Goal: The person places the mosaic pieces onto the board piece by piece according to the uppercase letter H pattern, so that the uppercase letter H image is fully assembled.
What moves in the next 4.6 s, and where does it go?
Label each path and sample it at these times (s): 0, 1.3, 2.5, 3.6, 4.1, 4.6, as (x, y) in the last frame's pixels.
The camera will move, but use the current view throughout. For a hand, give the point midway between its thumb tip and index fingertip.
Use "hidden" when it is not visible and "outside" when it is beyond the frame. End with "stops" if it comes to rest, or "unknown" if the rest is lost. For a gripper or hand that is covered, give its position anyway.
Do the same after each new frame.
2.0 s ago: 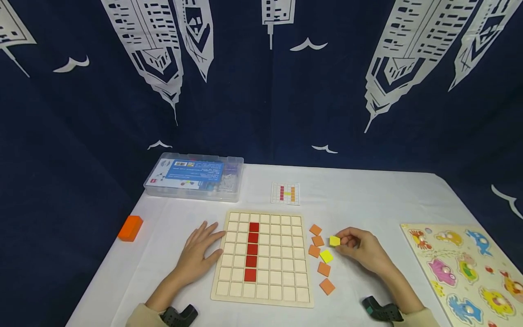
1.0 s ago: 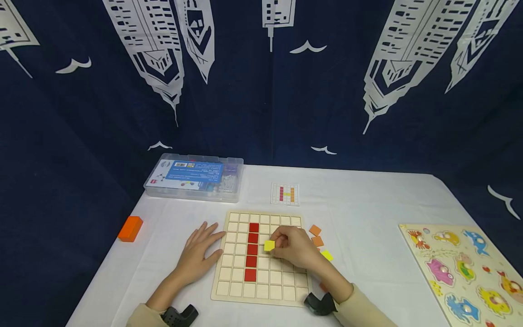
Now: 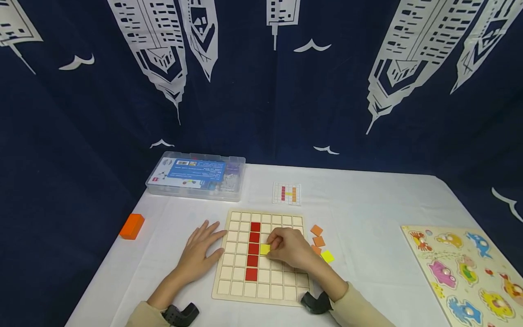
yellow square tile: (328, 257) (328, 257) (328, 256) (324, 239) (298, 237) (278, 244)
right hand: (274, 250) (336, 251) (335, 257) (333, 241) (308, 241) (287, 247)

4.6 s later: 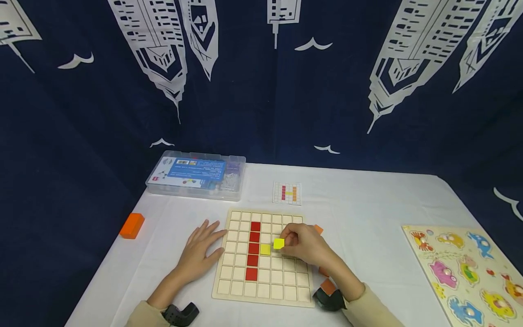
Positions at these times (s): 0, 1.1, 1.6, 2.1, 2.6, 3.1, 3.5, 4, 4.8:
orange square tile: (319, 229) (319, 229) (319, 229) (319, 229) (319, 229) (319, 229) (317, 230) (318, 228) (310, 220)
right hand: (287, 247) (285, 252) (309, 228) (328, 218) (325, 226) (324, 229) (325, 230) (326, 229) (319, 223)

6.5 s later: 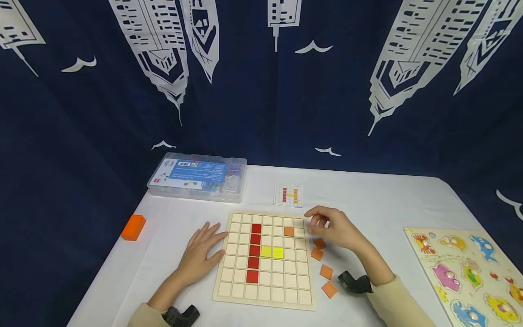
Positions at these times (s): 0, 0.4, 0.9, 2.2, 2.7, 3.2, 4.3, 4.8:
orange square tile: (320, 243) (320, 243) (320, 243) (319, 243) (321, 241) (312, 235) (289, 241) (289, 242)
right hand: (312, 225) (328, 231) (330, 238) (329, 244) (329, 243) (321, 238) (299, 243) (312, 240)

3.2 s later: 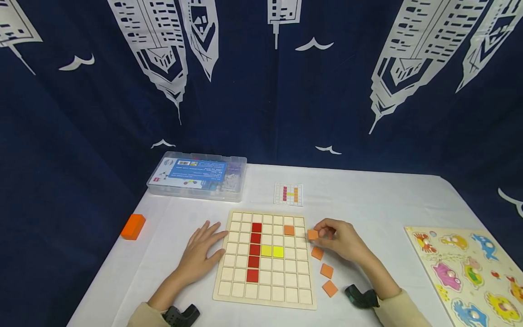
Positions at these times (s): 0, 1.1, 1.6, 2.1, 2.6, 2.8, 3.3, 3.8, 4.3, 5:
orange square tile: (312, 234) (289, 240) stops
orange square tile: (317, 253) (317, 253) (317, 253) (317, 253) (317, 253) (317, 253) (317, 252) (317, 252) (319, 250) (302, 246)
right hand: (321, 237) (299, 242) (313, 239) (330, 246) (329, 249) (327, 251) (324, 255) (326, 255) (328, 253) (310, 250)

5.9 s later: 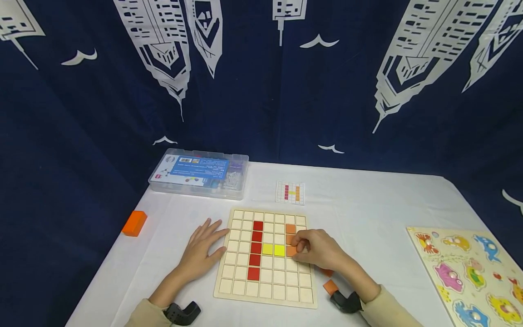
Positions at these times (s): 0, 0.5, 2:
right hand: (300, 253) (320, 248) (334, 268)

